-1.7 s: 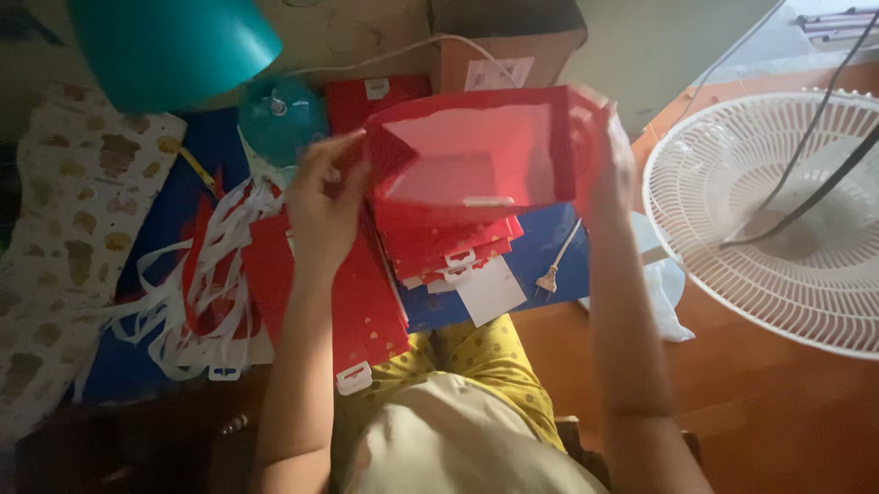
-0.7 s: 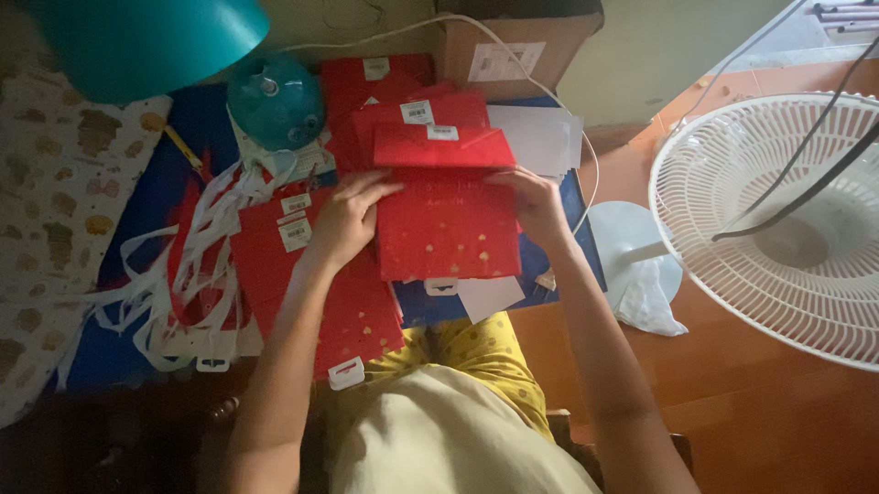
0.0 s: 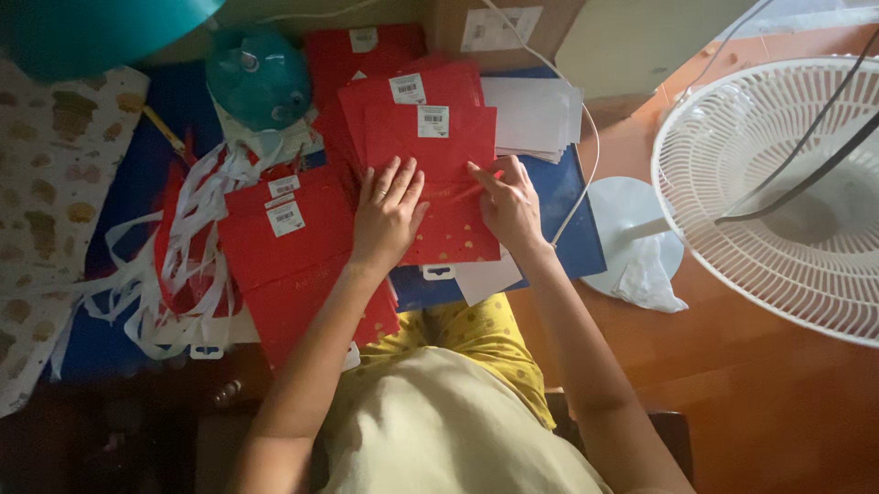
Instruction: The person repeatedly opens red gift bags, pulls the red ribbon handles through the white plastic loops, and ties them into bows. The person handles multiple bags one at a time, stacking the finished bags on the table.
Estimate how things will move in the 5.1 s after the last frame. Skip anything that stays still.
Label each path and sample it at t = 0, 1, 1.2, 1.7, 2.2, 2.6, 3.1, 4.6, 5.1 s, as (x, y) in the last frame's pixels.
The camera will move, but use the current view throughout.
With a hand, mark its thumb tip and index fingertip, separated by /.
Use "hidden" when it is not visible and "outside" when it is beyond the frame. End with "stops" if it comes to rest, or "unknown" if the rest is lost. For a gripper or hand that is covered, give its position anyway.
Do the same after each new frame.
red gift bag with gold hearts: (434, 185) (419, 173) (419, 173) (419, 173) (419, 173) (419, 173) (423, 176) (423, 170) (423, 178)
red ribbon: hidden hidden hidden (308, 152) (442, 166) (477, 279) (359, 379) (433, 285) (405, 215)
left hand: (429, 200)/(424, 169) (291, 138)/(287, 137) (309, 128)/(302, 127) (313, 116)/(303, 120) (447, 191)/(437, 172) (418, 252)/(422, 245) (407, 263)/(409, 237) (436, 240)/(433, 233) (358, 185)/(365, 188)
right hand: (491, 193)/(472, 165) (420, 225)/(401, 203) (422, 223)/(404, 201) (408, 186)/(401, 163) (449, 180)/(451, 164) (588, 309)/(586, 306) (531, 315)/(528, 314) (449, 246)/(450, 246) (450, 249)/(447, 253)

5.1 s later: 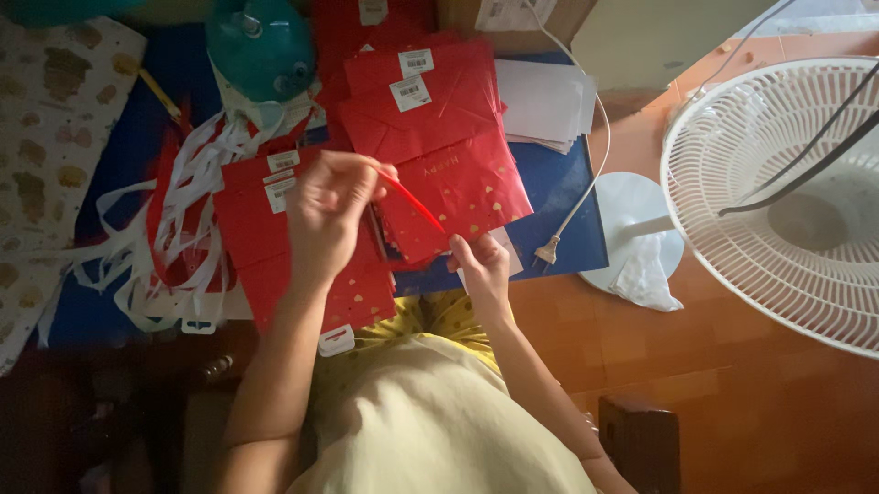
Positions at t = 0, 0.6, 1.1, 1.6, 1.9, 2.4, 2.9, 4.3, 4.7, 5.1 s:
red gift bag with gold hearts: (437, 165) (439, 162) (432, 162) (422, 163) (419, 169) (421, 174) (424, 178) (413, 168) (407, 162) (420, 179)
red ribbon: (415, 202) (444, 225) (468, 229) (467, 232) (433, 256) (433, 251) (441, 253) (446, 227) (453, 205) (461, 177)
left hand: (368, 167)/(375, 171) (432, 165)/(437, 165) (471, 223)/(470, 220) (472, 224)/(469, 214) (459, 240)/(465, 198) (444, 226)/(453, 203) (454, 231)/(453, 238) (431, 235)/(425, 232) (419, 226)/(406, 226) (412, 208)/(395, 215)
right hand: (456, 238)/(452, 241) (498, 231)/(486, 224) (498, 237)/(479, 228) (481, 234)/(471, 230) (485, 233)/(477, 233) (500, 258)/(495, 252) (522, 244)/(516, 245) (449, 282)/(437, 267) (428, 256)/(423, 235) (424, 244)/(417, 220)

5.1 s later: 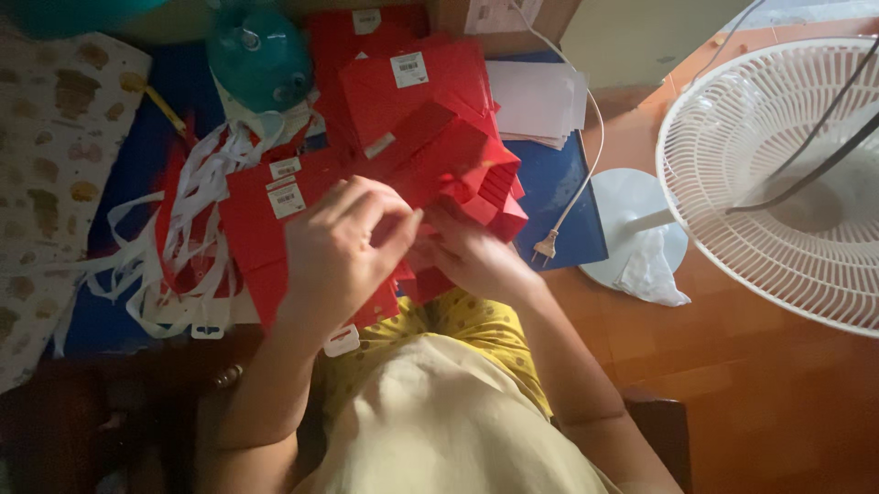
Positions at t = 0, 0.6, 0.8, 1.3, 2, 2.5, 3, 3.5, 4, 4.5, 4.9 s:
red gift bag with gold hearts: (419, 181) (394, 165) (389, 168) (378, 171) (350, 140) (414, 147) (409, 159) (409, 159) (409, 159) (404, 165) (395, 190)
red ribbon: (460, 178) (416, 167) (409, 170) (410, 168) (431, 165) (492, 161) stops
white ribbon: hidden hidden hidden hidden hidden hidden hidden (438, 187) (442, 238) (468, 278) (431, 275)
left hand: (413, 211)/(396, 218) (397, 187)/(382, 180) (396, 182)/(376, 175) (392, 171)/(365, 164) (430, 170)/(410, 163) (437, 191)/(432, 182) (297, 123)/(286, 109) (428, 200)/(426, 193) (470, 236)/(464, 234) (499, 168)/(469, 100) (452, 213)/(436, 179)
right hand: (427, 247)/(419, 223) (438, 267)/(439, 177) (432, 269)/(437, 188) (406, 265)/(432, 194) (456, 218)/(455, 183) (499, 192)/(521, 151) (484, 219)/(486, 193) (467, 214)/(452, 202) (512, 214)/(495, 204) (563, 204)/(544, 193) (500, 205)/(497, 192)

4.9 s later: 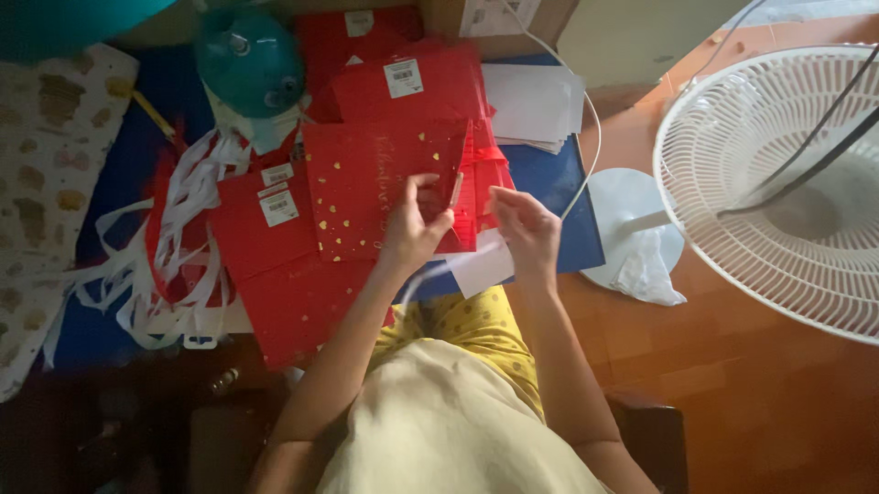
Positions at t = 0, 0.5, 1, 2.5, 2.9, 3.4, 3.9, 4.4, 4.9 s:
red gift bag with gold hearts: (391, 189) (390, 189) (389, 191) (400, 194) (393, 198) (390, 208) stops
white ribbon: (429, 274) (413, 278) (443, 226) (420, 209) (445, 220) (435, 221) (431, 203) (493, 187) (489, 181)
left hand: (449, 212)/(433, 177) (442, 219)/(433, 192) (439, 227)/(444, 209) (385, 159)/(392, 154) (456, 182)/(452, 178) (457, 192)/(453, 189) (416, 157)/(426, 159) (441, 176)/(444, 179) (480, 223)/(460, 182)
right hand: (497, 204)/(494, 190) (456, 218)/(453, 213) (458, 221)/(456, 217) (483, 198)/(490, 175) (479, 188)/(475, 169) (467, 202)/(461, 185) (486, 185)/(484, 181) (559, 183)/(554, 180) (564, 184)/(558, 177)

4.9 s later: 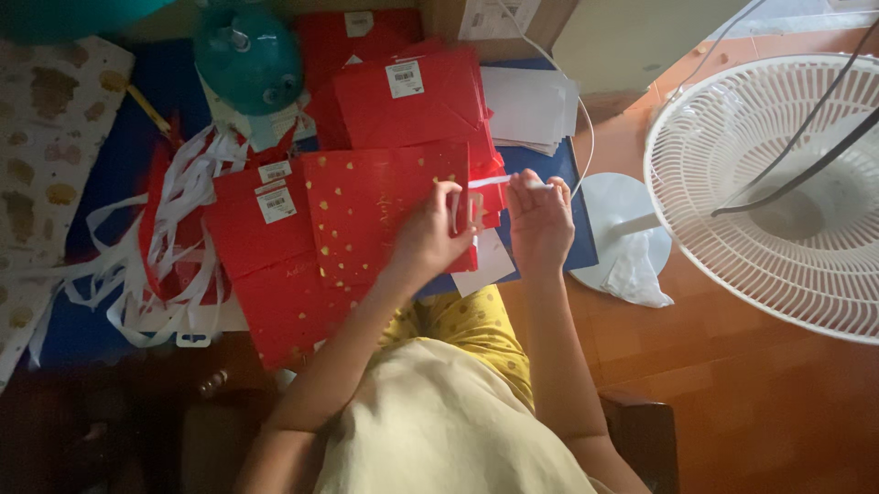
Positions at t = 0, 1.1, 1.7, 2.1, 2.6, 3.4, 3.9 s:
red gift bag with gold hearts: (389, 214) (385, 175) (390, 170) (391, 174) (399, 196) (445, 132) (449, 140)
white ribbon: (483, 184) (441, 183) (444, 170) (444, 178) (454, 201) hidden hidden
left hand: (474, 225)/(455, 184) (412, 206)/(419, 174) (427, 209)/(427, 182) (420, 218)/(425, 185) (432, 248)/(438, 239) (453, 228)/(420, 180) (401, 266)/(356, 213)
right hand: (557, 187)/(552, 180) (483, 211)/(476, 199) (436, 252)/(438, 196) (486, 226)/(510, 181) (469, 219)/(465, 200) (475, 227)/(446, 207) (409, 259)/(387, 218)

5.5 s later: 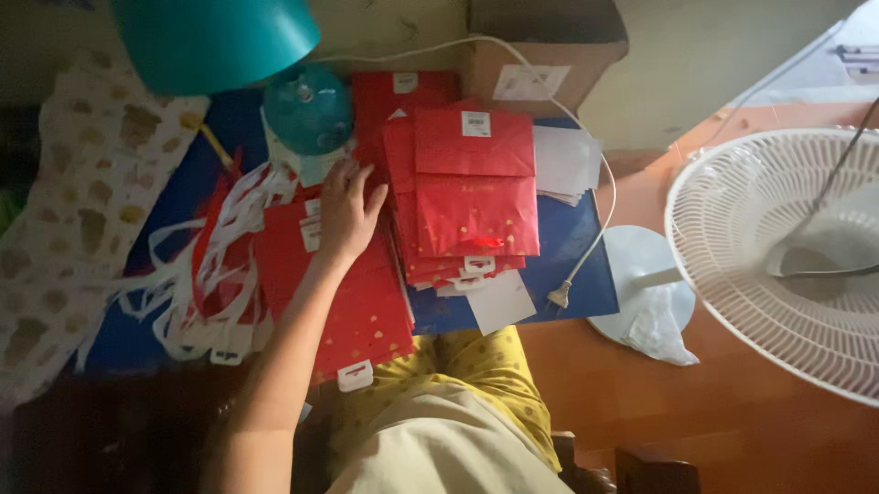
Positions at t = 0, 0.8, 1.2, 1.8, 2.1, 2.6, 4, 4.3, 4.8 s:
red gift bag with gold hearts: (336, 295) (336, 295) (336, 295) (336, 295) (336, 295) (336, 295) (332, 284) (411, 214) (488, 197)
black cable: (817, 272) (721, 256) (703, 294) hidden hidden hidden hidden hidden hidden
left hand: (389, 183)/(371, 159) (395, 226)/(385, 200) (392, 239)/(386, 214) (400, 248)/(393, 220) (401, 248)/(393, 217) (444, 252)/(440, 224) (356, 315)/(357, 305) (434, 285)/(435, 274) (507, 297)/(516, 268)
right hand: (828, 347)/(809, 328) (662, 301)/(648, 297) (609, 292)/(595, 274) (825, 70)/(852, 39) (649, 126)/(673, 94) (555, 212)/(554, 192) (423, 326)/(413, 315) (440, 329)/(441, 308) (481, 268)/(483, 243)

